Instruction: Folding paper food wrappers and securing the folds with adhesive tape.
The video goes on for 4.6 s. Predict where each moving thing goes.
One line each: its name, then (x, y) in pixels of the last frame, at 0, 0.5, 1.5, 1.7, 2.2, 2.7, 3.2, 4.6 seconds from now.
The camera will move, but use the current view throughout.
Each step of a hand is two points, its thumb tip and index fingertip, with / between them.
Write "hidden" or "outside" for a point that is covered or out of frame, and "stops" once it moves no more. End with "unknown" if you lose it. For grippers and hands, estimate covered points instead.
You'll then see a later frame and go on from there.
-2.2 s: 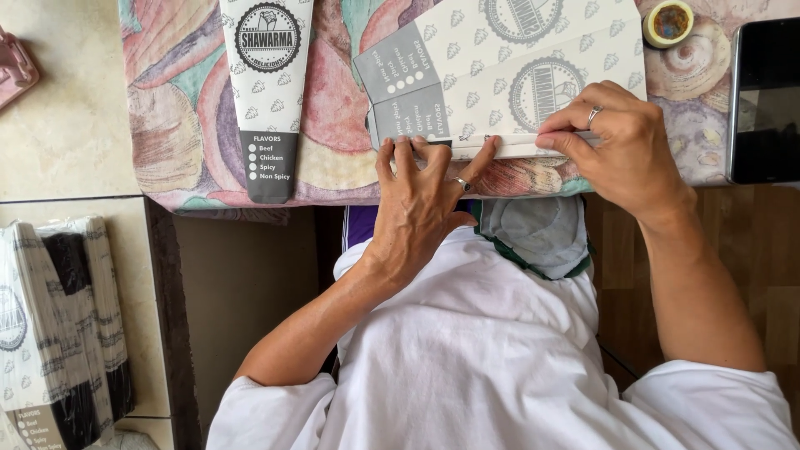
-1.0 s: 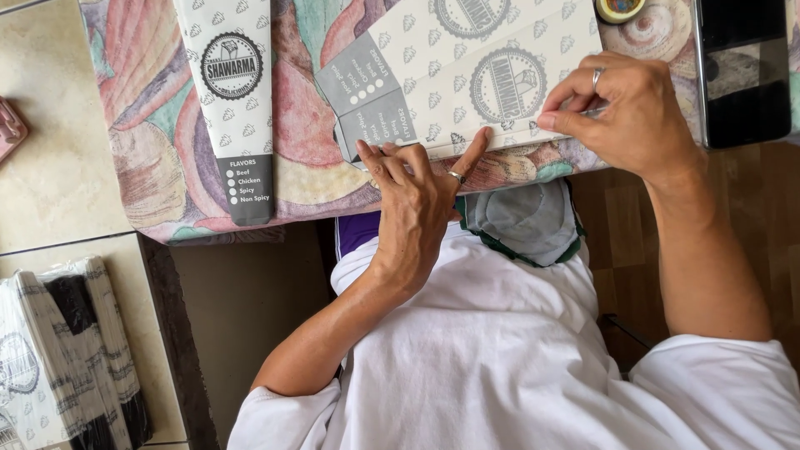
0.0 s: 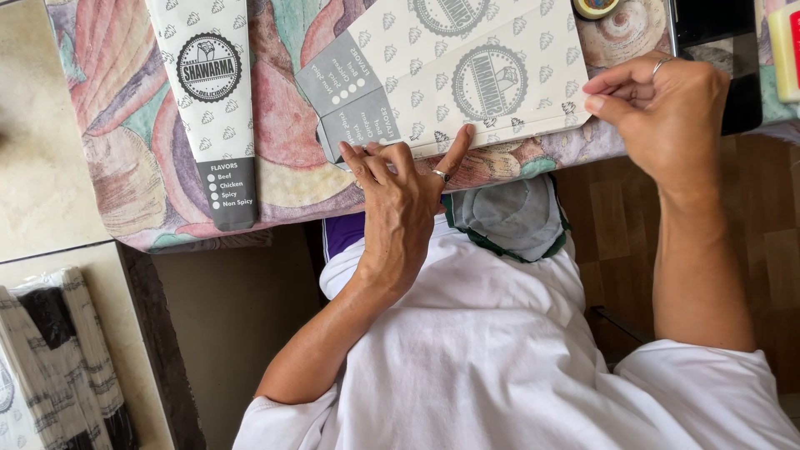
small round yellow cap: (596, 5) (582, 41) (553, 115) (480, 134) (425, 143) (383, 138) hidden (286, 152)
printed shawarma paper wrapper: (450, 69) (449, 70) (445, 73) (444, 73) (433, 74) (422, 76) (431, 73) (428, 70)
left hand: (405, 181)/(476, 130) (393, 164)/(476, 128) (392, 162)/(474, 125) (396, 163)/(471, 128) (429, 189)/(399, 144) (435, 193)/(399, 138) (443, 154)/(429, 137) (352, 153)/(344, 173)

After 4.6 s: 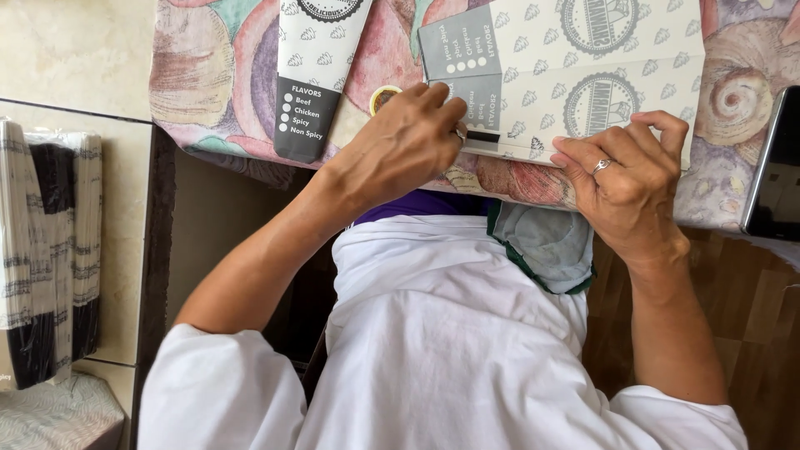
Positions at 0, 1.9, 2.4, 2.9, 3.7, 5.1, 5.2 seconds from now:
printed shawarma paper wrapper: (565, 75) (547, 81) (564, 95) (577, 96) stops
left hand: (449, 126)/(431, 144) (522, 154)/(504, 111) (482, 127)/(490, 117) (461, 100)/(459, 117) (469, 106)/(462, 122) (498, 122)/(498, 127) (498, 124)/(499, 126)
right hand: (547, 144)/(560, 143) (591, 20)/(602, 33) (530, 122)/(540, 127) (561, 126)/(565, 131) (629, 144)/(632, 142) (665, 140)/(655, 154) (663, 145)/(652, 161)

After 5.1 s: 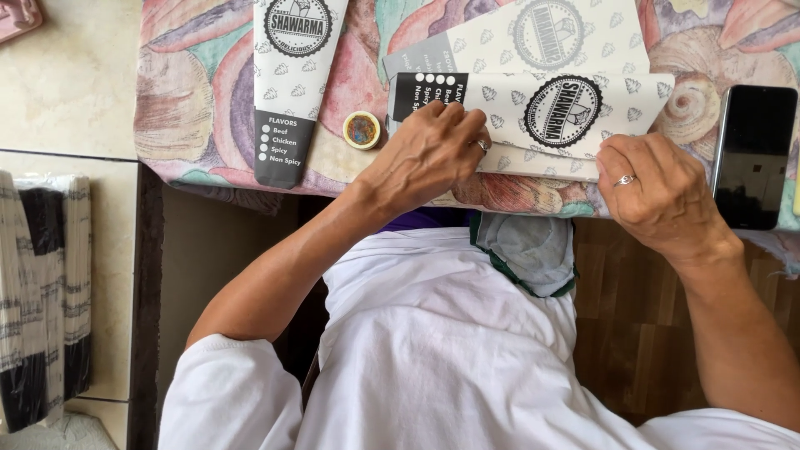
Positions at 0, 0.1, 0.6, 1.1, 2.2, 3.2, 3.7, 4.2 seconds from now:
small round yellow cap: (362, 129) (362, 129) (362, 129) (362, 129) (445, 83) (568, 77) (630, 74) (621, 161)
printed shawarma paper wrapper: (528, 112) (530, 114) (525, 114) (524, 114) (524, 126) (513, 119) (523, 116) (524, 114)
left hand: (464, 138)/(464, 143) (464, 140)/(465, 142) (472, 139)/(483, 135) (510, 219)/(519, 134) (485, 186)/(517, 138) (497, 206)/(521, 138) (500, 214)/(528, 138) (503, 214)/(531, 139)
right hand: (617, 145)/(610, 158) (616, 149)/(609, 165) (613, 154)/(600, 170) (583, 176)/(594, 170) (432, 90)/(432, 75) (460, 92)/(456, 77) (615, 86)/(625, 70) (607, 175)/(619, 158)

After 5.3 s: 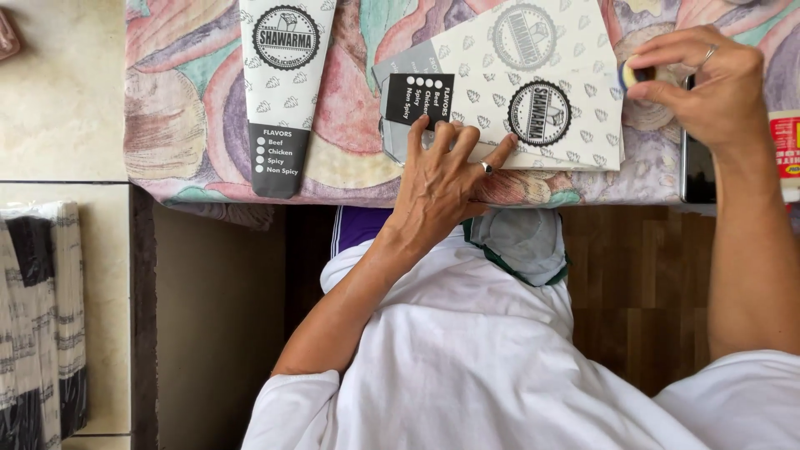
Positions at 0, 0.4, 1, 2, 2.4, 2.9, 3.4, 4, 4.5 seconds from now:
small round yellow cap: (638, 75) (420, 81) (645, 93) stops
printed shawarma paper wrapper: (508, 110) (504, 121) (514, 117) (277, 65) (288, 71) (288, 75) (289, 79) (282, 83) (282, 83)
printed shawarma paper wrapper: (498, 48) (498, 48) (498, 48) (498, 48) (498, 48) (498, 48) (498, 48) (532, 86) (530, 86)
left hand: (487, 212)/(513, 136) (505, 207)/(509, 142) (471, 143)/(499, 139) (261, 84)/(250, 85) (309, 124)/(274, 100) unknown
right hand: (619, 91)/(631, 67) (422, 101)/(415, 77) (621, 93)/(633, 77) (633, 102)/(646, 81) (633, 103)/(651, 78) (633, 104)/(647, 80) (640, 95)/(671, 68) (580, 176)/(626, 122) (583, 169)/(615, 141)

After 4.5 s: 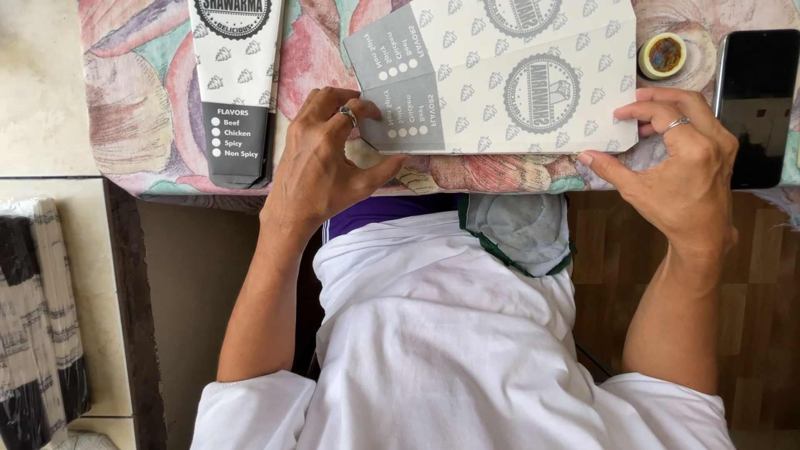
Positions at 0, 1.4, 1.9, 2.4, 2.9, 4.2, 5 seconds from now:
printed shawarma paper wrapper: (500, 65) (477, 74) (479, 75) (478, 74) (478, 72) (451, 74) (456, 71)
left hand: (400, 153)/(375, 114) (400, 150)/(372, 121) (398, 149)/(373, 123) (397, 143)/(375, 123) (395, 136)/(375, 125) (386, 141)/(382, 144) (383, 130)/(377, 134)
right hand: (585, 150)/(622, 117) (490, 142)/(496, 132) (491, 144)/(498, 133) (492, 135)/(500, 134) (476, 139)/(491, 129) (443, 136)/(452, 143) (448, 129)/(454, 128)

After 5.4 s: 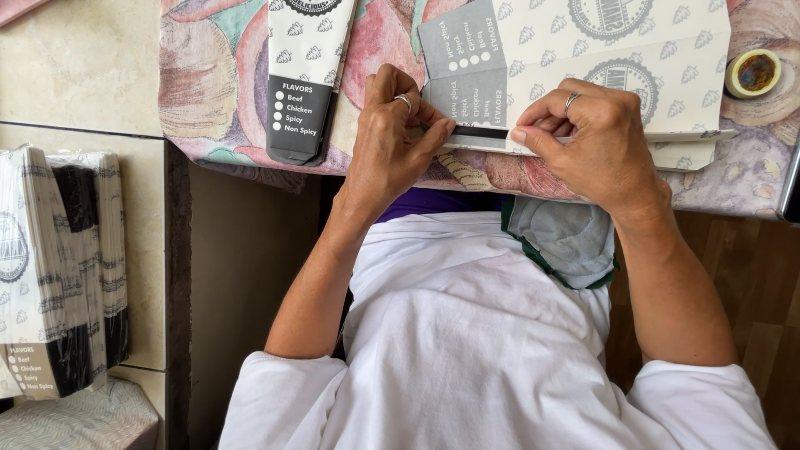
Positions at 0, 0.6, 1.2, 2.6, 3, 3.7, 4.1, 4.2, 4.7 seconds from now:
small round yellow cap: (754, 72) (754, 72) (754, 72) (754, 72) (754, 72) (754, 72) (754, 72) (754, 72) (605, 148)
left hand: (448, 123)/(436, 133) (471, 136)/(477, 127) (507, 196)/(515, 136) (519, 209)/(590, 140) (520, 208)/(593, 139) (514, 203)/(592, 140) (509, 189)/(592, 139) (510, 198)/(593, 138) (514, 201)/(591, 139)
right hand: (512, 126)/(521, 126) (515, 129)/(540, 128) (573, 133)/(586, 128) (613, 142)/(631, 137) (624, 146)/(655, 145) (651, 141)/(694, 141) (716, 139)/(729, 129) (751, 117)/(769, 102) (596, 159)/(616, 134)

